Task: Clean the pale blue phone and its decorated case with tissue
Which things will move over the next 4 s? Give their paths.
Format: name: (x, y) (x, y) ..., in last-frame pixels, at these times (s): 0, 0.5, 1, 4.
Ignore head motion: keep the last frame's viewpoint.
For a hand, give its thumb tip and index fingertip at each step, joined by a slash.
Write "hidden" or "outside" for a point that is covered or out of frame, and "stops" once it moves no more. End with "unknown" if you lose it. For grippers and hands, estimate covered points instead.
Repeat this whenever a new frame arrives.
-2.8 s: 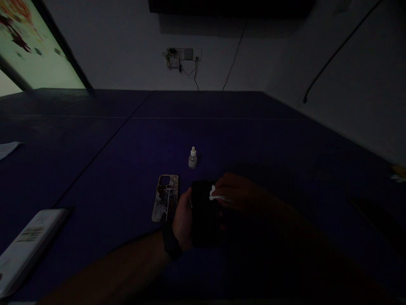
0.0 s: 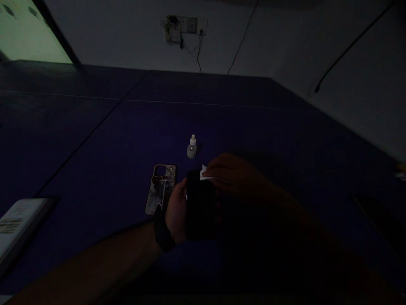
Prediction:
white tissue: (205, 174) (197, 187) (210, 187) (200, 214)
right hand: (210, 178)/(204, 180) (204, 195)/(201, 197) (209, 195)/(209, 198) (208, 219)/(210, 226)

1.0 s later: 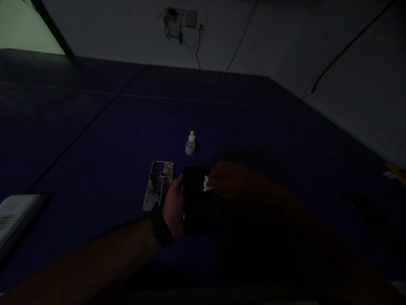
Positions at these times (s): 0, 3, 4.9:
white tissue: (207, 184) (197, 211) (187, 211)
right hand: (207, 191)/(206, 195) (205, 216)/(207, 222) (188, 221)/(187, 223)

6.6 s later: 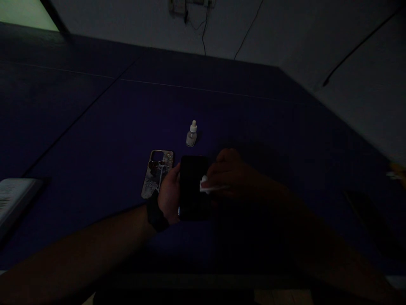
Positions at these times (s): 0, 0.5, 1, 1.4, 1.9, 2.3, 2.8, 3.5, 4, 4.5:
white tissue: (206, 185) (203, 212) (203, 171) (202, 167) (189, 214) (186, 206) (193, 178) (193, 191) (196, 169) (198, 173)
right hand: (207, 193)/(201, 191) (204, 210)/(201, 210) (200, 185)/(194, 182) (199, 178)/(193, 174) (199, 216)/(188, 217) (195, 279)/(172, 223) (204, 237)/(184, 188) (197, 203)/(186, 202) (200, 181)/(190, 175) (204, 183)/(197, 180)

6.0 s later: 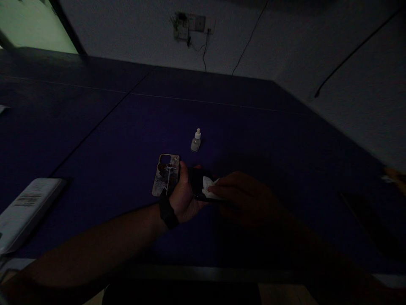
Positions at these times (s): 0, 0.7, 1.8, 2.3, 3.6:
pale blue phone: (202, 185) (213, 183) (222, 191) stops
white tissue: (210, 187) (224, 174) (243, 178) (238, 190) hidden
left hand: (183, 160)/(206, 170) (222, 203)/(211, 158) (219, 196)/(228, 176) (219, 198)/(231, 187) (218, 195)/(226, 187)
right hand: (217, 200)/(210, 194) (232, 187)/(223, 180) (252, 186)/(244, 179) (244, 200)/(235, 195) unknown

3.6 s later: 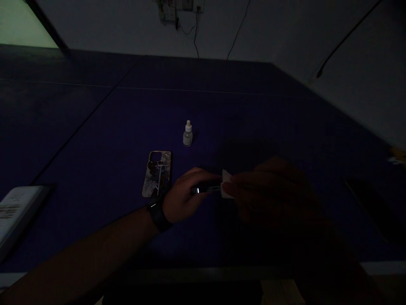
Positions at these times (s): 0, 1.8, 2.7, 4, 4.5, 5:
pale blue phone: (211, 187) (193, 191) (203, 211) (202, 216) (205, 198) (236, 193)
white tissue: hidden (201, 189) (211, 172) (209, 185) (213, 202) (234, 169)
left hand: (210, 192)/(219, 183) (209, 190)/(219, 188) (206, 175)/(210, 176) (207, 178)/(213, 176) (209, 175)/(212, 178) (212, 204)/(210, 165)

